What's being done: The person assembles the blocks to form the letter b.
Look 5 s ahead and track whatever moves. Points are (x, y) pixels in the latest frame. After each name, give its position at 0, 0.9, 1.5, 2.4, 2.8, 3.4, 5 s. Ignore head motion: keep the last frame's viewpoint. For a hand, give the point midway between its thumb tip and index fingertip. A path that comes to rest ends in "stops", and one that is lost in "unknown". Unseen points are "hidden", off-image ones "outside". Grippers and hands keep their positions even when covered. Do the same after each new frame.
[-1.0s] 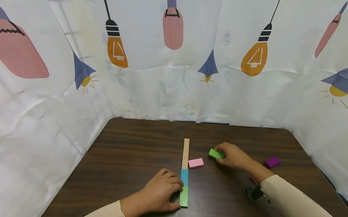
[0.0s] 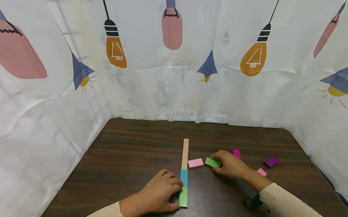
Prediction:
magenta block: (237, 154) (237, 154) (237, 154) (237, 154) (237, 154) (237, 155) (230, 175)
right hand: (208, 166) (206, 168) (212, 163) (242, 159) (240, 158) (232, 158) (224, 178)

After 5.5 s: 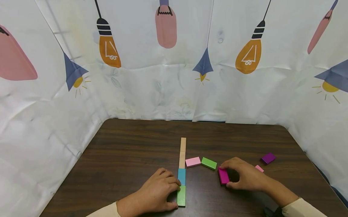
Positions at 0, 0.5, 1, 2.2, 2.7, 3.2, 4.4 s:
right hand: (218, 179) (217, 181) (216, 181) (232, 172) (247, 170) (255, 167) (250, 175)

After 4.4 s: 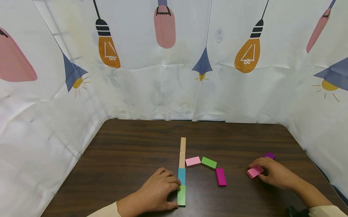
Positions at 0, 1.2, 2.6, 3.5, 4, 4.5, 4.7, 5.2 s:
bright pink block: (255, 172) (234, 176) (209, 186) (198, 191) (196, 193) stops
right hand: (250, 175) (228, 180) (203, 190) (192, 195) (189, 197) (188, 198) (191, 194) (215, 178)

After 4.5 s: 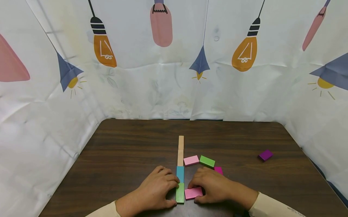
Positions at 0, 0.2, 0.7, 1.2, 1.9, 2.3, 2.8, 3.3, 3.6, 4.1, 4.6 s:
purple block: (265, 156) (265, 156) (265, 156) (265, 156) (265, 156) (265, 156) (264, 155) (264, 156) (260, 157) (252, 159) (245, 163)
right hand: (186, 197) (189, 194) (213, 176) (230, 166) (249, 160) (256, 157) (260, 157) (258, 158) (254, 160) (246, 162) (238, 168)

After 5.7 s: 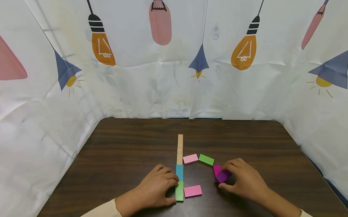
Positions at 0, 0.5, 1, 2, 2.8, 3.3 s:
purple block: (223, 176) (216, 181) (212, 184) (209, 187) stops
right hand: (216, 181) (209, 185) (204, 189) (202, 192) (205, 191) (205, 193)

